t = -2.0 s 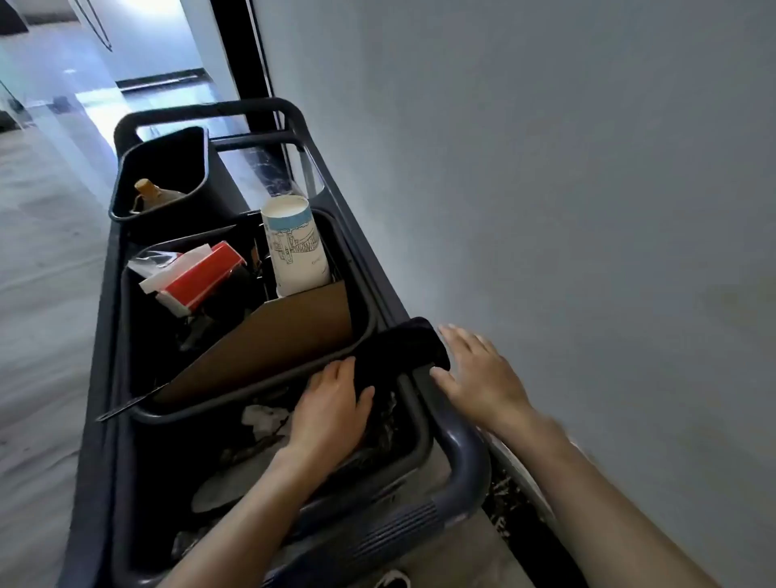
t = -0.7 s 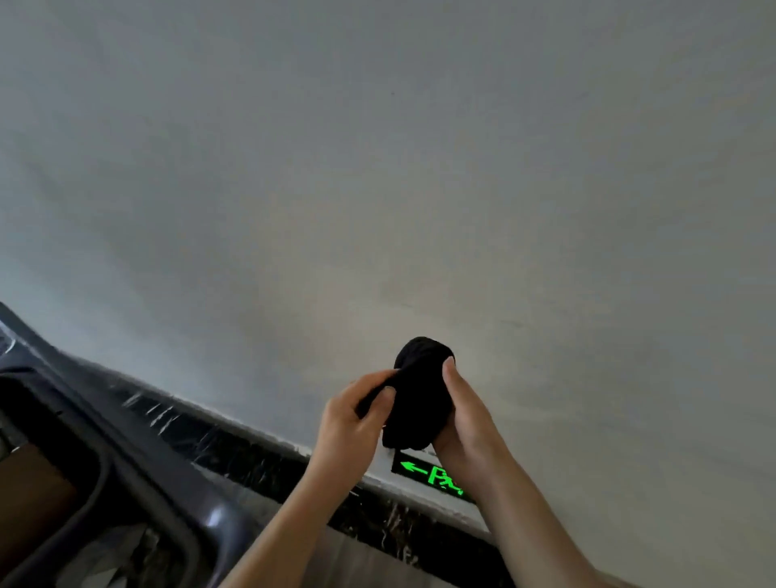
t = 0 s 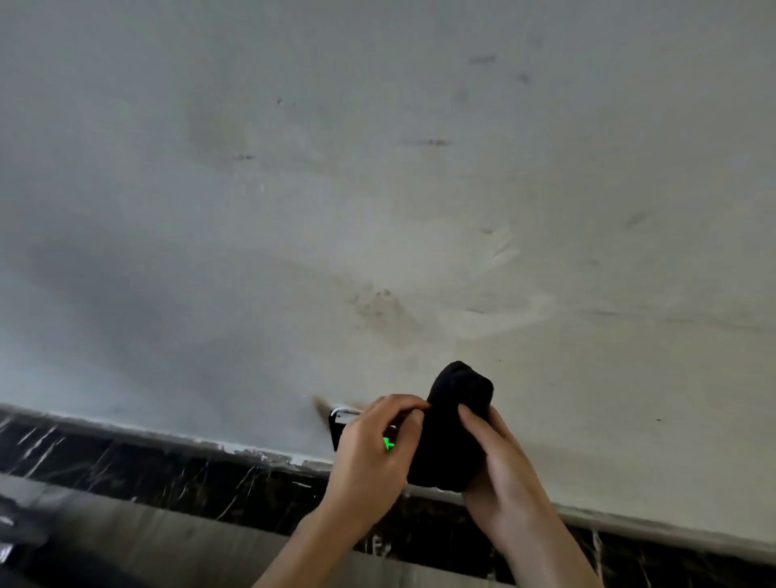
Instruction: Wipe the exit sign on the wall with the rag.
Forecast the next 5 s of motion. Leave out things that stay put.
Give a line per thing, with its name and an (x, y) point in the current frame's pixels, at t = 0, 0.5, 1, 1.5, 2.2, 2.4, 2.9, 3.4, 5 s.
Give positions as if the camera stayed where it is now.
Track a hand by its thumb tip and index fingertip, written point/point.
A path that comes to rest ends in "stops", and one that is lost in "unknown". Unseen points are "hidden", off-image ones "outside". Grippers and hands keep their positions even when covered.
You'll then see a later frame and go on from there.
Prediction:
black rag: (451, 427) (439, 450) (417, 425) (347, 420) (400, 430) (428, 436) (448, 440) (483, 495) hidden
left hand: (416, 410)/(430, 407) (391, 366)/(395, 333) (384, 320)/(393, 291) stops
right hand: (455, 411)/(442, 393) (448, 441)/(438, 415) (407, 432)/(421, 411) (340, 453)/(339, 421) (393, 468)/(401, 431) (422, 464)/(426, 432) (443, 471)/(449, 443) (475, 490)/(483, 475) unknown

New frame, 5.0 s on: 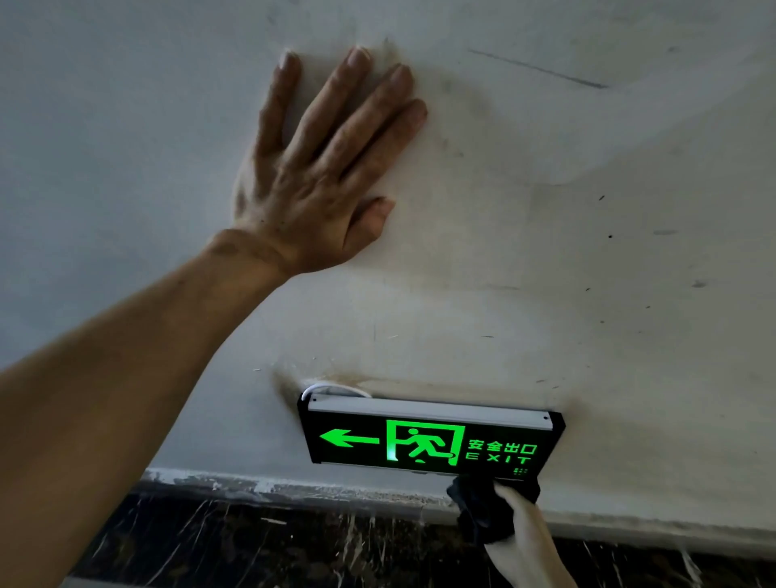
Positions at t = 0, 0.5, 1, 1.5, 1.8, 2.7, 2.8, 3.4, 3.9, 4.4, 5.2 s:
black rag: hidden hidden hidden hidden (516, 454) (311, 454) (319, 462) (429, 474) (511, 477) (526, 445) (730, 124)

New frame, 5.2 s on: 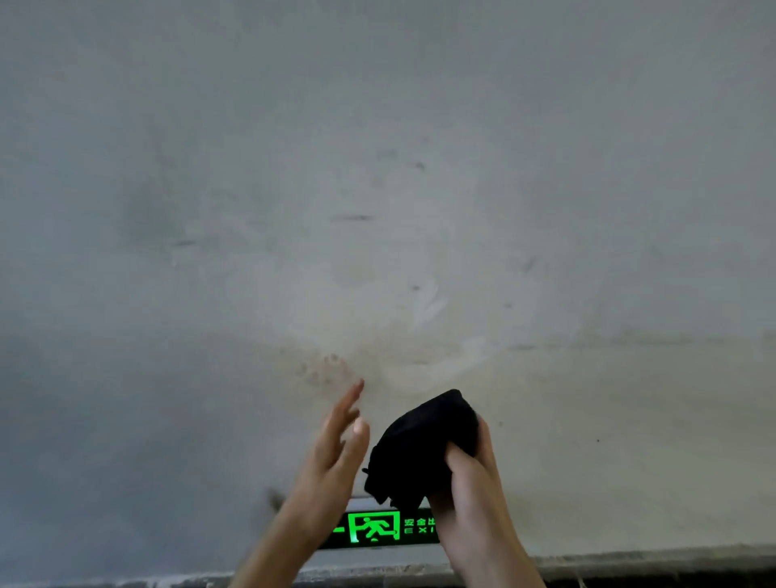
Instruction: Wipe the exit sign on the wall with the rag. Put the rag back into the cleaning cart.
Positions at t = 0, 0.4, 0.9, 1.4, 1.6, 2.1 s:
black rag: (421, 451) (380, 235) (123, 141) hidden hidden outside
left hand: (369, 424)/(369, 380) (368, 293)/(358, 269) outside unknown
right hand: (425, 442)/(440, 399) (407, 232)/(390, 170) (158, 72)/(162, 70) unknown

